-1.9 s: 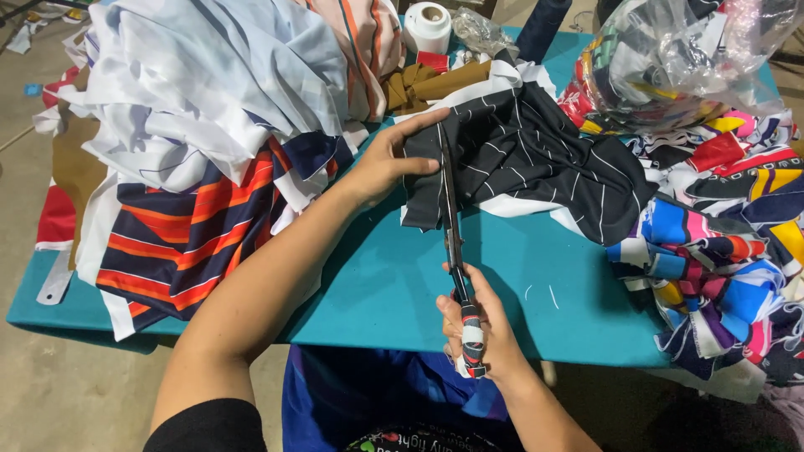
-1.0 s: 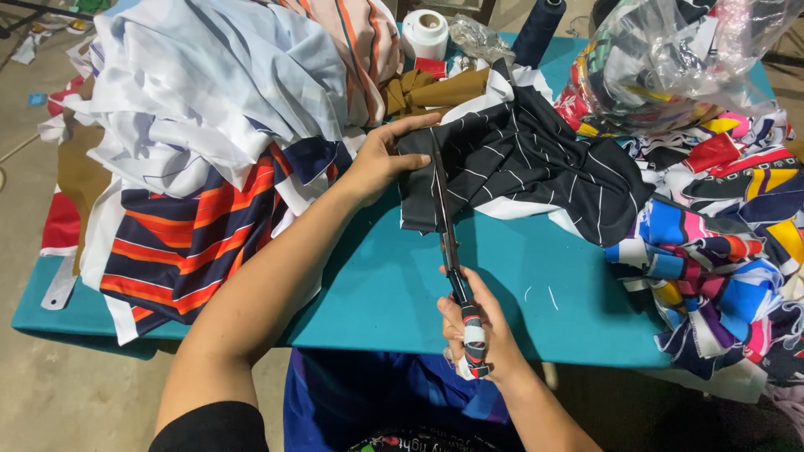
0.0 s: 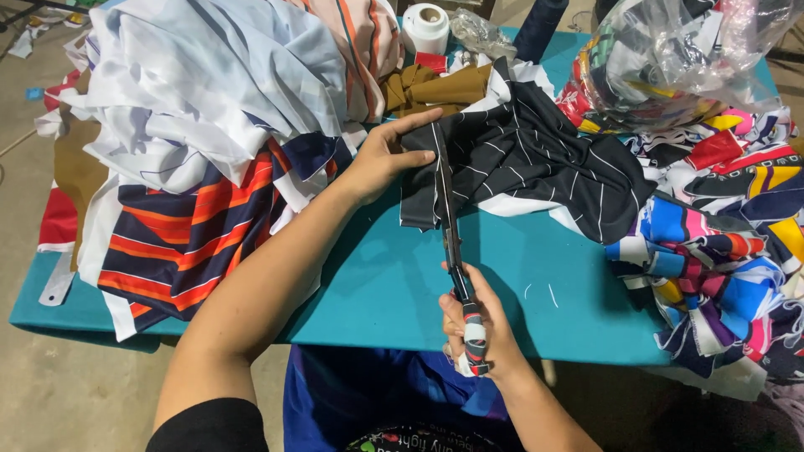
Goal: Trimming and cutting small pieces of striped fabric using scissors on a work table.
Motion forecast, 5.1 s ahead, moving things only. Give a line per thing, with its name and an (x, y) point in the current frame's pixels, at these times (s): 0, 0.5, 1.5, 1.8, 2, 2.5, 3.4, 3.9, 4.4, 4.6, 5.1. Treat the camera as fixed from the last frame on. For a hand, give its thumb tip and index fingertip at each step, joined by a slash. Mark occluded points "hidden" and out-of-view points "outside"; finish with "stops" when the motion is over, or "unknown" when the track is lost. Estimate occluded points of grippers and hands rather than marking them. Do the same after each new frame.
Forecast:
large scissors with cloth-wrapped handles: (455, 257) (456, 258) (463, 259) (553, 265) (584, 198) (498, 131) (578, 119) (536, 138) (500, 149) (510, 143) (507, 154)
black fabric with thin white stripes: (534, 161) (535, 160) (540, 159) (532, 157) (527, 155) (544, 152) (550, 151) (558, 161) (554, 158) (560, 159) (562, 157)
left hand: (434, 157)/(442, 113) (437, 177)/(446, 112) (413, 122)/(434, 113) (398, 118)/(414, 112) (406, 140)/(428, 118) (405, 144)/(421, 104) (450, 213)/(449, 201) (426, 154)/(418, 124) (427, 127)/(407, 115) (427, 156)/(414, 109) (418, 139)/(425, 107)
right hand: (442, 298)/(439, 267) (442, 298)/(439, 268) (452, 320)/(456, 269) (537, 316)/(573, 257) (539, 248)/(548, 247) (499, 193)/(517, 140) (535, 158)/(583, 123) (509, 183)/(545, 138) (480, 198)/(503, 156) (486, 188)/(517, 147) (482, 200)/(513, 155)

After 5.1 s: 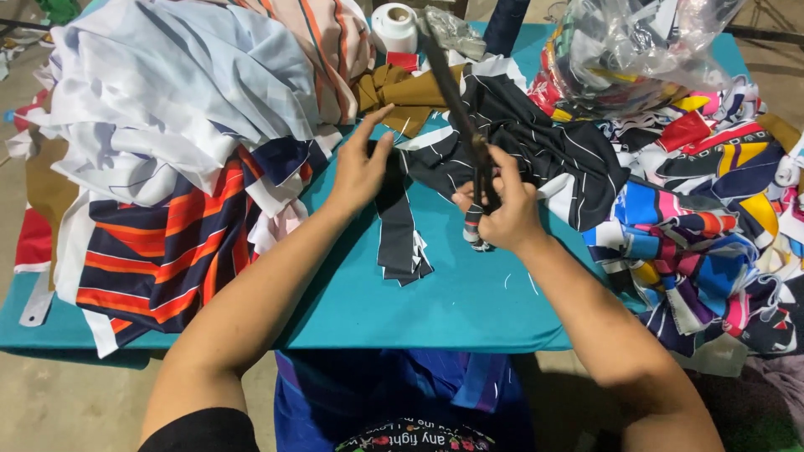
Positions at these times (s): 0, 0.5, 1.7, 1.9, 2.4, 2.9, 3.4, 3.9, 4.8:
large scissors with cloth-wrapped handles: (477, 148) (481, 134) (456, 140) (446, 141) (473, 171) (467, 181) (408, 199) stops
black fabric with thin white stripes: (531, 147) (535, 147) (517, 139) (519, 138) (508, 135) (515, 140) (503, 147) stops
black and white fabric strip: (398, 220) (397, 221) (402, 219) (402, 219) (398, 206) (395, 205) (389, 204) (386, 200) (384, 199)
left hand: (390, 139)/(394, 107) (401, 156)/(418, 151) (404, 171)/(421, 156) (399, 173)/(418, 150) (368, 138)/(366, 108) (375, 139)/(360, 96) (386, 155)/(365, 99) (380, 147)/(346, 96) (374, 132)/(307, 74)
right hand: (457, 195)/(484, 148) (456, 187)/(487, 146) (494, 166)/(443, 158) (511, 163)/(432, 166) (546, 168)/(489, 216) (522, 200)/(464, 209) (445, 241)/(395, 218) (430, 248)/(401, 212) (432, 244)/(406, 229)

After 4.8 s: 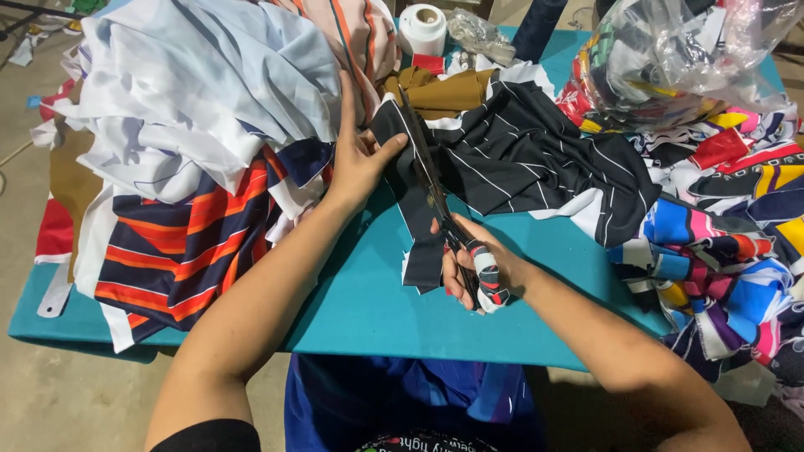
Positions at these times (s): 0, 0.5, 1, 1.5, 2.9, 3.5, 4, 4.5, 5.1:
left hand: (404, 135)/(341, 73) (406, 147)/(385, 90) (407, 148)/(388, 92) (411, 154)/(393, 95) (412, 158)/(384, 88) (414, 164)/(382, 88) (413, 165)/(383, 89) (413, 169)/(384, 91) (400, 132)/(378, 88)
right hand: (463, 254)/(432, 236) (459, 254)/(424, 223) (456, 256)/(425, 220) (456, 257)/(423, 224) (448, 257)/(425, 226) (444, 260)/(424, 232) (442, 258)/(425, 227) (443, 258)/(422, 230) (435, 265)/(419, 230)

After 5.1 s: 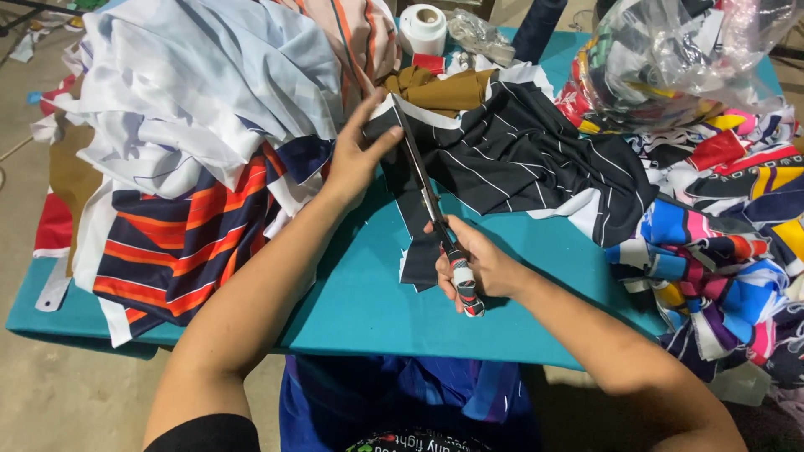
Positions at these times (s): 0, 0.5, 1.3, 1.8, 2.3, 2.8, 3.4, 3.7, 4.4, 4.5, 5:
large scissors with cloth-wrapped handles: (431, 205) (429, 205) (432, 202) (431, 201) (440, 187) (516, 137) (507, 134) (517, 149) stops
black and white fabric strip: (410, 203) (409, 202) (410, 202) (411, 204) (417, 213) (424, 231) (423, 233) (423, 231) (435, 206) (442, 193) (457, 201)
left hand: (401, 131)/(380, 86) (382, 115)/(390, 112) (390, 125)/(396, 128) (398, 130)/(404, 127) (413, 144)/(416, 140) (440, 184)/(434, 181) (439, 187)/(431, 182) (443, 183)/(427, 181) (417, 147)/(416, 152) (407, 136)/(404, 156) (416, 175)/(411, 214)
right hand: (434, 263)/(419, 228) (434, 261)/(418, 227) (435, 262)/(420, 226) (432, 263)/(419, 224) (448, 240)/(435, 196) (508, 190)/(519, 159) (492, 209)/(491, 182) (473, 192)/(469, 167) (428, 228)/(428, 238) (447, 213)/(447, 226) (450, 184)/(452, 195)

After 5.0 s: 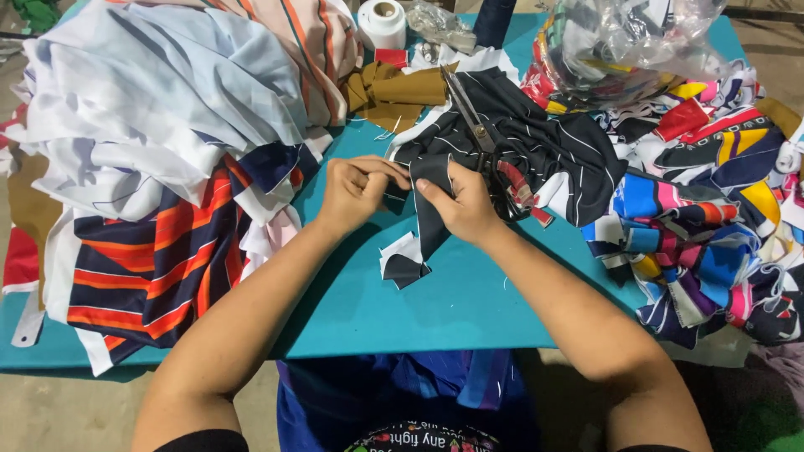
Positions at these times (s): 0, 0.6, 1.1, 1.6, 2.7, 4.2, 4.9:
black and white fabric strip: (430, 195) (404, 190) (424, 201) (409, 177) (422, 173) (417, 194) (412, 182)
left hand: (384, 173)/(383, 213) (367, 146)/(384, 133) (389, 182)/(401, 127) (371, 140)/(380, 144) (421, 192)/(415, 197) (403, 198)/(430, 167) (403, 194)/(402, 191)
right hand: (421, 179)/(424, 189) (409, 215)/(399, 209) (422, 202)/(404, 172) (420, 199)/(414, 192) (420, 177)/(408, 157) (414, 190)/(405, 194) (421, 190)/(415, 195)

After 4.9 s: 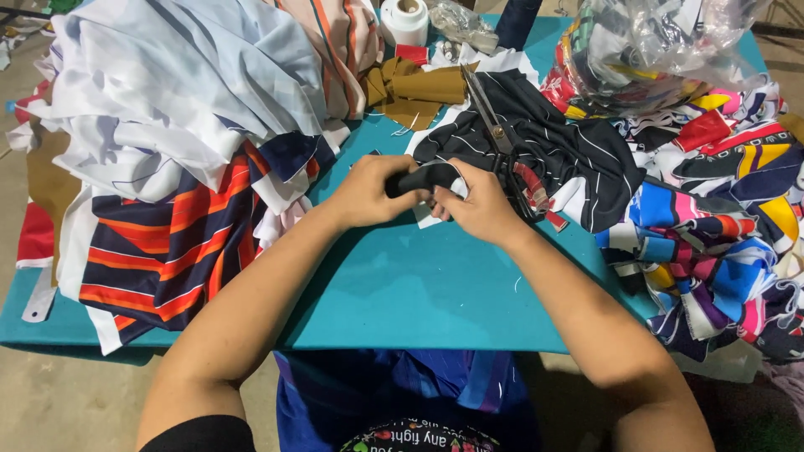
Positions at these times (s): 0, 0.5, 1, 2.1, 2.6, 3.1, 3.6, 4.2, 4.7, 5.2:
black and white fabric strip: (427, 180) (407, 175) (420, 181) (430, 176) (430, 174) (436, 176) (427, 177) (450, 163) (463, 233) (469, 205)
left hand: (417, 191)/(416, 189) (419, 152)/(418, 167) (405, 142)/(406, 161) (437, 186)/(443, 189) (421, 176)/(419, 180) (416, 181)/(441, 168) (430, 185)/(428, 161) (422, 181)/(431, 182) (411, 199)/(402, 209) (413, 190)/(383, 189)
right hand: (435, 189)/(429, 193) (428, 207)/(433, 183) (455, 160)/(453, 160) (450, 168)/(443, 165) (454, 164)/(448, 163) (450, 177)/(439, 173) (437, 186)/(432, 185) (495, 157)/(483, 156) (555, 253)/(542, 254) (693, 219)/(687, 215)

